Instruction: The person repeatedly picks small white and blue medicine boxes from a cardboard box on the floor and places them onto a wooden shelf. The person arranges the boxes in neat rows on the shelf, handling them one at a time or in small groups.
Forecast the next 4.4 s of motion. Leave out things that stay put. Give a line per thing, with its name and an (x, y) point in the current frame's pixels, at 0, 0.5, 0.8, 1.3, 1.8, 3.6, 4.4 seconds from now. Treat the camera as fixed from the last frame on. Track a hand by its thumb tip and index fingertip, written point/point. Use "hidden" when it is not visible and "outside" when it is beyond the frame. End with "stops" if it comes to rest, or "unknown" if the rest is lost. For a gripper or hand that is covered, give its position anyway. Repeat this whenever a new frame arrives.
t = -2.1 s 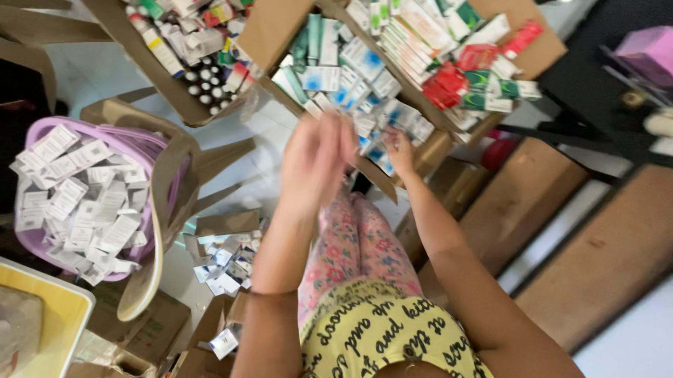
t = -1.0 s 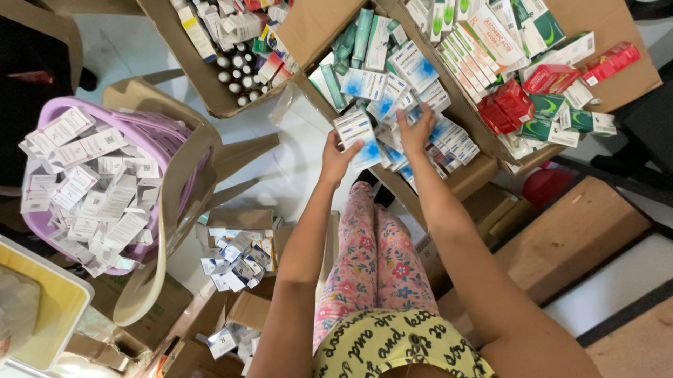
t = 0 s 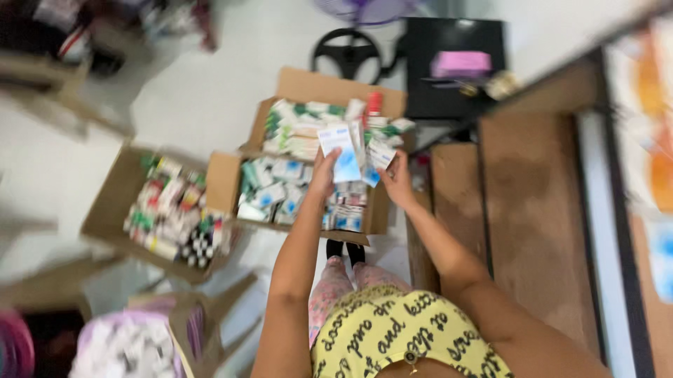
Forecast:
white and blue medicine box: (339, 153) (641, 226) outside (648, 279) outside hidden hidden
white and blue medicine box: (356, 142) outside outside outside outside hidden hidden
white and blue medicine box: (379, 161) outside (671, 273) (672, 261) stops
left hand: (338, 148)/(334, 135) (659, 239)/outside outside outside outside (554, 259)/(564, 228) (329, 214)/(311, 200)
right hand: (378, 164)/(391, 144) outside outside outside outside (597, 258)/(606, 243) (341, 203)/(345, 199)

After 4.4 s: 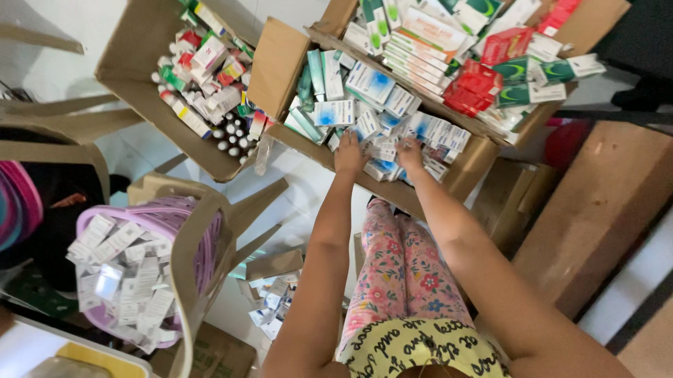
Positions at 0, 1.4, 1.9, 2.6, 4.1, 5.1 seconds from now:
white and blue medicine box: (364, 128) hidden hidden outside hidden hidden
white and blue medicine box: (404, 145) hidden outside hidden hidden hidden

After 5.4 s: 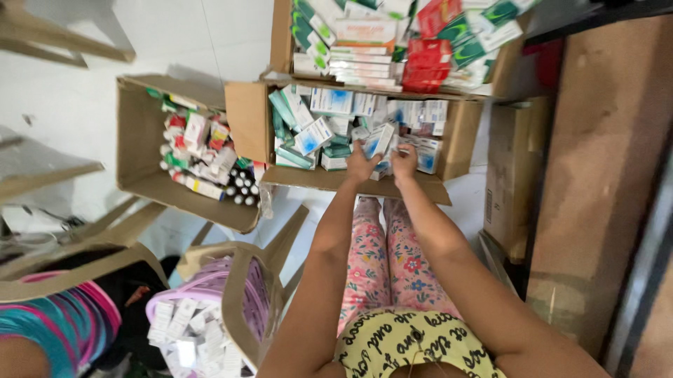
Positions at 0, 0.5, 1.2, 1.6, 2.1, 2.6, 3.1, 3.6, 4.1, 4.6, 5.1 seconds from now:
white and blue medicine box: (379, 142) (636, 212) outside outside outside outside hidden hidden hidden hidden hidden
white and blue medicine box: (401, 150) outside outside outside hidden hidden hidden hidden hidden hidden hidden
white and blue medicine box: (313, 136) (313, 136) (313, 136) (313, 136) (313, 136) (313, 136) (313, 136) (329, 137) (342, 130) (437, 155) outside
white and blue medicine box: hidden hidden hidden hidden hidden hidden (376, 159) (376, 159) (388, 146) (481, 178) outside
left hand: (383, 154)/(363, 138) (598, 232)/(639, 125) outside outside outside outside (472, 212)/(465, 177) (345, 157)/(330, 135) (341, 149)/(324, 122) (438, 188)/(429, 153) outside
right hand: (390, 148)/(397, 141) outside outside outside outside unknown

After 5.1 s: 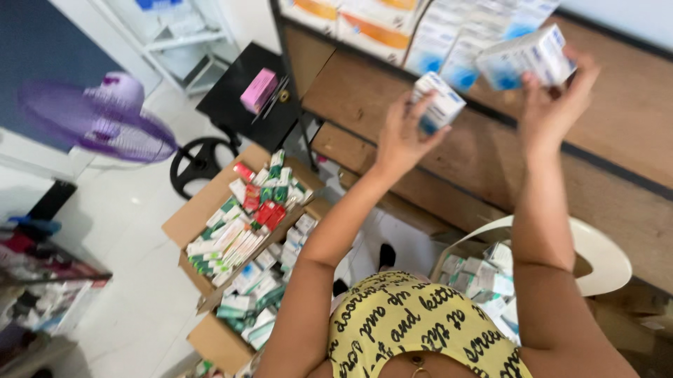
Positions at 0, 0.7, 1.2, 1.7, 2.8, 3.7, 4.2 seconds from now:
white and blue medicine box: (437, 102) (521, 86) (510, 55) hidden hidden hidden hidden
white and blue medicine box: (524, 60) (496, 50) hidden hidden hidden hidden hidden
white and blue medicine box: hidden hidden hidden hidden (273, 265) (270, 261) (296, 266)
white and blue medicine box: hidden hidden hidden hidden hidden (292, 238) (286, 253)
left hand: (445, 130)/(430, 93) (516, 114)/(518, 73) (514, 117)/(500, 78) (416, 162)/(408, 141) (279, 270)/(268, 269) (281, 264)/(260, 264) (302, 277)/(286, 261)
right hand: (526, 75)/(564, 56) (540, 40)/(545, 25) (519, 49)/(526, 35) (428, 105)/(442, 79) (284, 247)/(283, 238) (285, 235)/(292, 227) (295, 252)/(288, 246)

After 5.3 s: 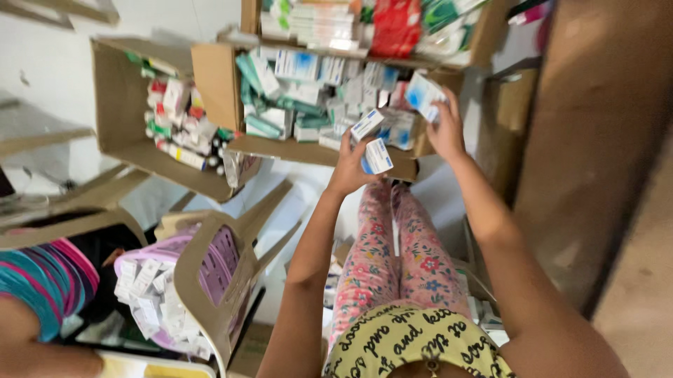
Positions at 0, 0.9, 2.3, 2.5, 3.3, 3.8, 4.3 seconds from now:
white and blue medicine box: (376, 158) outside outside outside outside outside hidden
white and blue medicine box: (367, 124) outside outside outside outside hidden hidden
white and blue medicine box: (425, 97) outside outside hidden hidden hidden hidden
left hand: (383, 176)/(373, 137) outside outside outside outside outside (638, 220)/(667, 172)
right hand: (429, 121)/(433, 104) outside outside outside outside outside (630, 260)/outside

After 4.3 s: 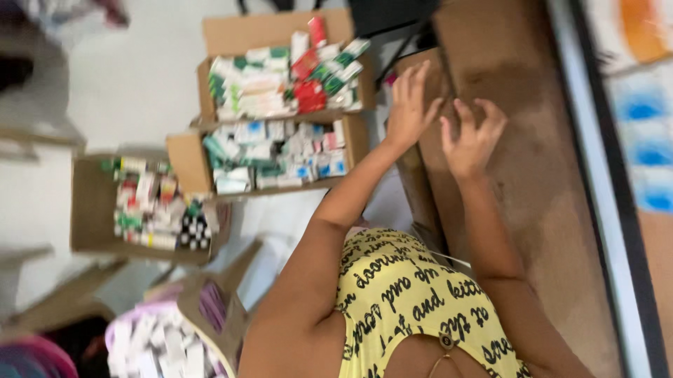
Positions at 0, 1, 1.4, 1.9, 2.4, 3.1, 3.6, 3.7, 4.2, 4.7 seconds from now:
white and blue medicine box bunch: hidden (317, 170) (334, 160) (269, 162) (271, 170) (405, 157) (630, 301) (655, 312) outside outside
white and blue medicine box: hidden hidden hidden (308, 157) (323, 151) (462, 172) outside outside outside outside
left hand: (438, 99)/(425, 63) (317, 177)/(317, 165) (333, 171)/(326, 158) (273, 164)/(264, 161) (274, 172)/(266, 169) (406, 160)/(400, 144) (623, 299)/(649, 277) (639, 312)/(668, 289) outside outside
right hand: (444, 121)/(459, 103) (340, 165)/(334, 155) (339, 160)/(334, 150) (314, 165)/(313, 151) (338, 160)/(338, 143) (454, 179)/(486, 180) outside outside outside outside

